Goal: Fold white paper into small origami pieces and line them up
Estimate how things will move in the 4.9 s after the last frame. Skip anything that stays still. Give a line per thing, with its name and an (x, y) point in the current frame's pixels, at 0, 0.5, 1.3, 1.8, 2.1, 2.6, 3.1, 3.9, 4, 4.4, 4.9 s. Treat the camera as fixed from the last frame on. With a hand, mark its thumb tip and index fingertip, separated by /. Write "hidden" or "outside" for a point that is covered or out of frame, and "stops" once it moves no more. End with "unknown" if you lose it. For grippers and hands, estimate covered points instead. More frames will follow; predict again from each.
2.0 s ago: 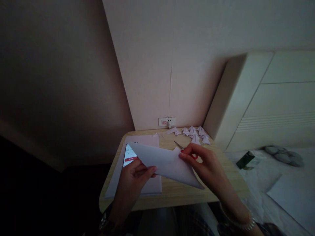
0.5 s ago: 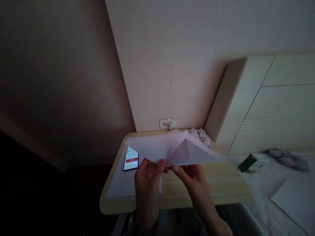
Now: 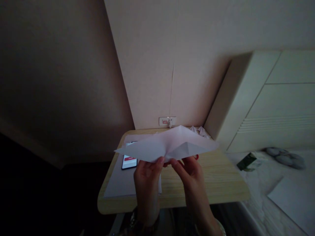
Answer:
large folded white paper sheet: (168, 144) (165, 147) (168, 145) (172, 146) (170, 149) (169, 151) (163, 150) (156, 151) (158, 156) (160, 156) (162, 158)
left hand: (164, 155)/(158, 152) (165, 159)/(158, 152) (167, 162)/(159, 155) (171, 162)/(162, 152) (168, 168)/(159, 156) (163, 168)/(156, 158) (156, 166)/(151, 165) (147, 156)/(145, 155) (150, 157)/(146, 157) (146, 154)/(143, 156) (142, 153)/(143, 158)
right hand: (170, 158)/(172, 154) (170, 157)/(170, 157) (172, 157)/(173, 159) (167, 163)/(169, 162) (182, 149)/(182, 149) (185, 146)/(187, 148) (188, 148)/(191, 153) (174, 158)/(174, 153) (174, 156)/(175, 157) (176, 160)/(180, 168) (176, 161)/(181, 169)

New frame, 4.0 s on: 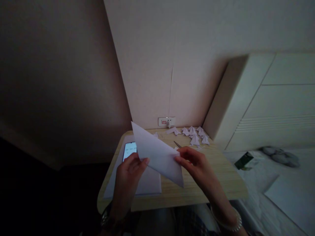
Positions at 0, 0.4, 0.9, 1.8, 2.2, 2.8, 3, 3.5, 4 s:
large folded white paper sheet: (158, 155) (161, 155) (163, 157) (164, 158) (162, 159) (163, 156) (164, 159) (167, 159) (161, 161)
left hand: (150, 157)/(147, 156) (147, 153)/(144, 155) (143, 152)/(144, 157) (142, 153)/(143, 155) (143, 153)/(143, 153) (143, 151)/(144, 152) (145, 152)/(145, 153) (147, 151)/(147, 151) (145, 154)/(143, 160)
right hand: (174, 155)/(175, 156) (176, 159)/(180, 166) (177, 159)/(181, 167) (178, 161)/(183, 169) (177, 161)/(182, 169) (177, 160)/(182, 168) (179, 161)/(183, 169) (181, 161)/(185, 169) (175, 163)/(179, 172)

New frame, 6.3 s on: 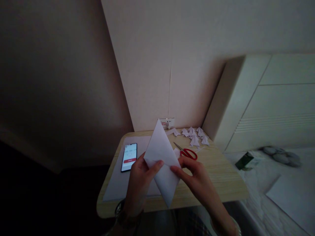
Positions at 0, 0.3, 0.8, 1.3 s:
left hand: (164, 159)/(158, 152) (161, 158)/(157, 153) (156, 155)/(151, 157) (148, 155)/(148, 159)

